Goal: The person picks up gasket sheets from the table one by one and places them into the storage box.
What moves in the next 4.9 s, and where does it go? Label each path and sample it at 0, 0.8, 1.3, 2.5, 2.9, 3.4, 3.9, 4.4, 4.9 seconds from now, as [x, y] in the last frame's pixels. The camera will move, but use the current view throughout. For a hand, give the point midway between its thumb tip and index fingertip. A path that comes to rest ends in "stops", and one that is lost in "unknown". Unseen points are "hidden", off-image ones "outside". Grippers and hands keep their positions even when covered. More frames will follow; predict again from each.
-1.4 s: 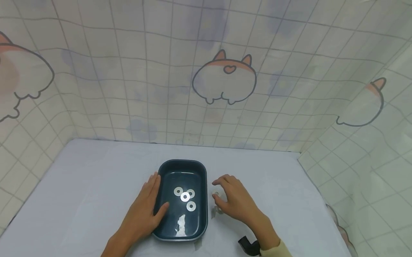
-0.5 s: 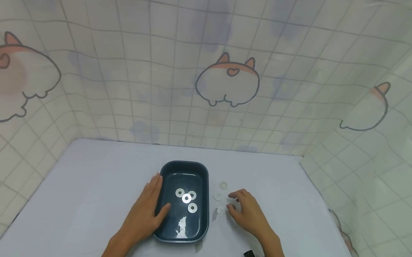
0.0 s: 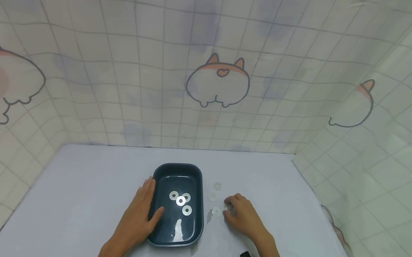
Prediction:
metal ring washer (gasket): [228, 208] [227, 208] [225, 207] [225, 207] [226, 208] [223, 205] [222, 199] [220, 196] [216, 194]
right hand: [223, 205] [224, 206] [225, 207] [226, 205] [225, 205] [222, 202] [220, 197] [218, 195] [215, 192]

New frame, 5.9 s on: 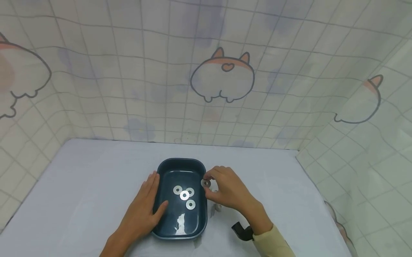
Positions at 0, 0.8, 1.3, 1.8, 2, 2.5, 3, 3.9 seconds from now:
metal ring washer (gasket): [205, 183] [194, 178] [188, 179] [190, 188] stops
right hand: [204, 182] [193, 178] [188, 178] [191, 177] [196, 177] [207, 179] [213, 185] [216, 193]

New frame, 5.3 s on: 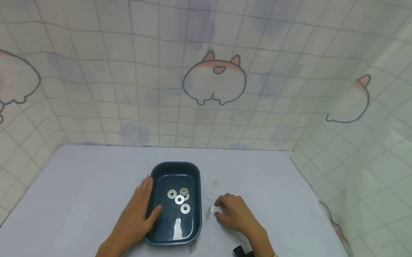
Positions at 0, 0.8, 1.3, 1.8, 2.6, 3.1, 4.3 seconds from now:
metal ring washer (gasket): [215, 210] [213, 210] [213, 209] [214, 209] [215, 207] [215, 204] [213, 199]
right hand: [215, 206] [214, 207] [215, 206] [214, 207] [215, 204] [214, 202] [212, 197]

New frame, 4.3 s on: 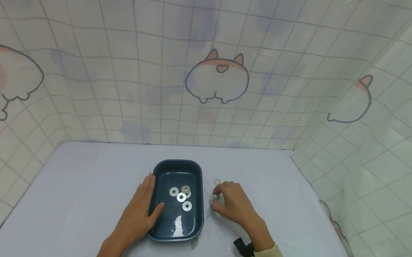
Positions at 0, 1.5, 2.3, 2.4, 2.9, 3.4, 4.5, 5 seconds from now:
metal ring washer (gasket): [215, 197] [205, 187] [196, 183] [195, 183] [190, 181] [185, 184] [181, 194] [181, 194]
right hand: [214, 195] [204, 185] [195, 182] [194, 181] [190, 180] [186, 179] [207, 181] [211, 185]

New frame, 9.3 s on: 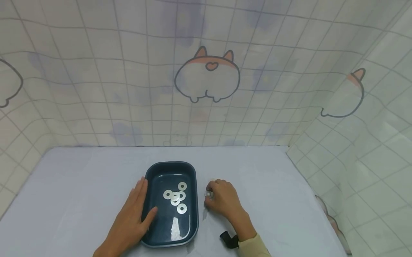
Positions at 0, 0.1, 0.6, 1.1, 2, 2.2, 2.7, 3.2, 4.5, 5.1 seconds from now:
metal ring washer (gasket): [209, 193] [209, 193] [208, 194] [209, 193] [208, 187] [206, 186] [198, 185] [189, 184] [178, 190] [182, 205]
right hand: [207, 192] [207, 192] [207, 191] [207, 190] [205, 185] [204, 184] [196, 183] [187, 183] [178, 188] [184, 183]

